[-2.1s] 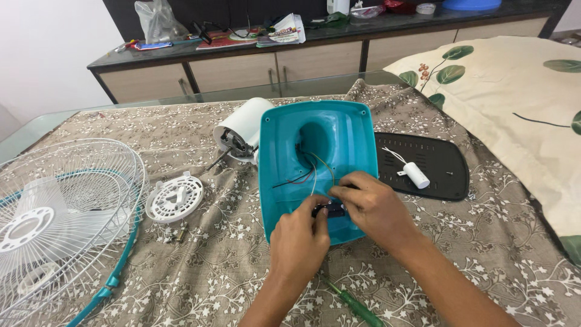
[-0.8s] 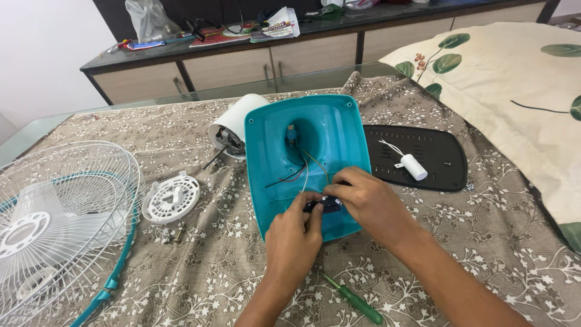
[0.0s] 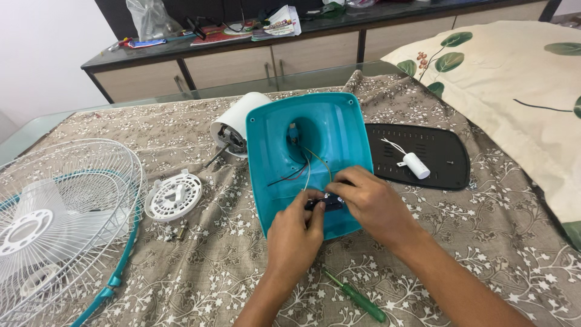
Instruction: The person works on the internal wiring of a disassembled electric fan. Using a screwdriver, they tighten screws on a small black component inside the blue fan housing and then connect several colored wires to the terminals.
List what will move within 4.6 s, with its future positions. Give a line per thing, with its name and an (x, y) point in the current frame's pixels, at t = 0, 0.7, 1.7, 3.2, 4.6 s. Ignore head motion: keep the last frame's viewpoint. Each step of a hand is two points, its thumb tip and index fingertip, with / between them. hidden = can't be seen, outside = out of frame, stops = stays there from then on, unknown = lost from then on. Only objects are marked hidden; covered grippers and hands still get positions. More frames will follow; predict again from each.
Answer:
right hand: (344, 196)/(331, 186) (342, 196)/(331, 185) (342, 196)/(330, 185) (338, 197)/(327, 176) (330, 205)/(322, 175)

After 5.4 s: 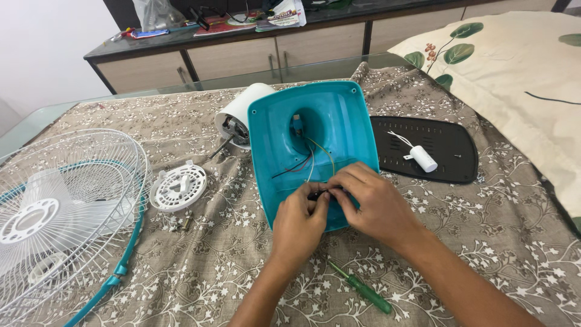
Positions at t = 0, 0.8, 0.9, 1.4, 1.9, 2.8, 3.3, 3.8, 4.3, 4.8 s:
left hand: (326, 195)/(325, 192) (328, 195)/(328, 189) (329, 194)/(328, 188) (328, 196)/(327, 190) (329, 194)/(327, 188) (329, 192)/(320, 175) (323, 191)/(321, 190) (334, 192)/(321, 190) (321, 189)/(320, 184) (322, 189)/(318, 183)
right hand: (334, 194)/(333, 185) (347, 186)/(333, 171) (346, 185)/(333, 171) (345, 184)/(333, 173) (345, 182)/(337, 172) (343, 187)/(334, 175) (342, 189)/(333, 180) (342, 186)/(336, 178) (336, 189)/(333, 180) (336, 189)/(333, 180)

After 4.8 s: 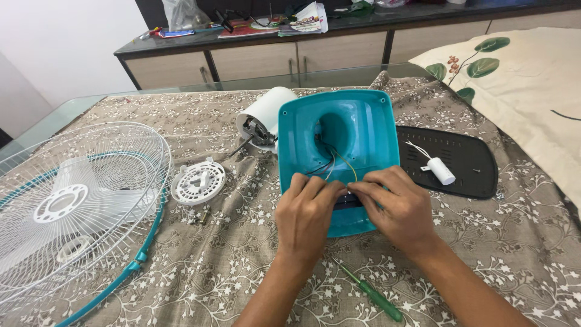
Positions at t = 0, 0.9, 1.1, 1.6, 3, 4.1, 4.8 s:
yellow wire: (350, 164) (355, 160) (350, 159) (343, 152) (352, 158) stops
left hand: (343, 191)/(339, 186) (339, 185)/(330, 191) (342, 188)/(334, 186) (354, 199)/(347, 189) stops
right hand: (356, 193)/(354, 184) (368, 184)/(364, 177) (365, 187)/(360, 178) (369, 187)/(357, 173) (372, 192)/(358, 181) stops

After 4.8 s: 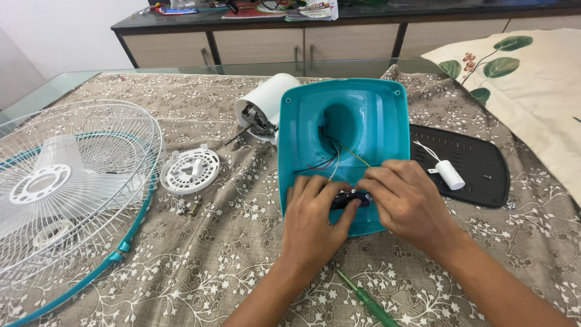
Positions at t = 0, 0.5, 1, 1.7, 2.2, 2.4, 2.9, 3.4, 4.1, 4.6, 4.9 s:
left hand: (356, 205)/(348, 190) (356, 205)/(348, 189) (355, 204)/(347, 189) (356, 204)/(351, 190) (357, 204)/(345, 187) (356, 203)/(346, 187) (354, 196)/(348, 188) (352, 195)/(347, 192) (359, 206)/(353, 204) (362, 206)/(351, 193) (363, 198)/(357, 188)
right hand: (376, 193)/(363, 181) (378, 195)/(362, 181) (374, 194)/(361, 183) (374, 195)/(362, 185) (373, 194)/(361, 184) (370, 193)/(359, 182) (364, 192)/(366, 176) (368, 191)/(367, 178) (364, 195)/(375, 198) (371, 188)/(379, 191) (371, 191)/(375, 190)

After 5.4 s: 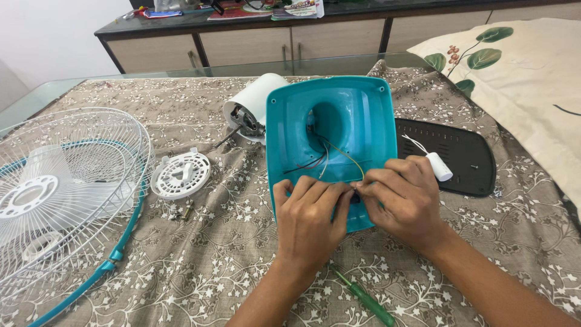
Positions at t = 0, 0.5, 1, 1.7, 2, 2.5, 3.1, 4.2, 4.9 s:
yellow wire: (352, 160) (355, 160) (350, 157) (351, 158) (348, 155) (344, 157) (337, 166) (343, 164) (342, 163)
left hand: (350, 192)/(346, 187) (361, 200)/(349, 199) (351, 194)/(346, 187) (350, 195)/(346, 194) (341, 191)/(338, 187) (339, 194)/(336, 178) (342, 195)/(339, 183) stops
right hand: (359, 186)/(363, 188) (356, 188)/(369, 190) (360, 189)/(359, 184) (356, 185)/(364, 185) (353, 184)/(362, 182) (351, 185)/(355, 172) (348, 190)/(349, 180) stops

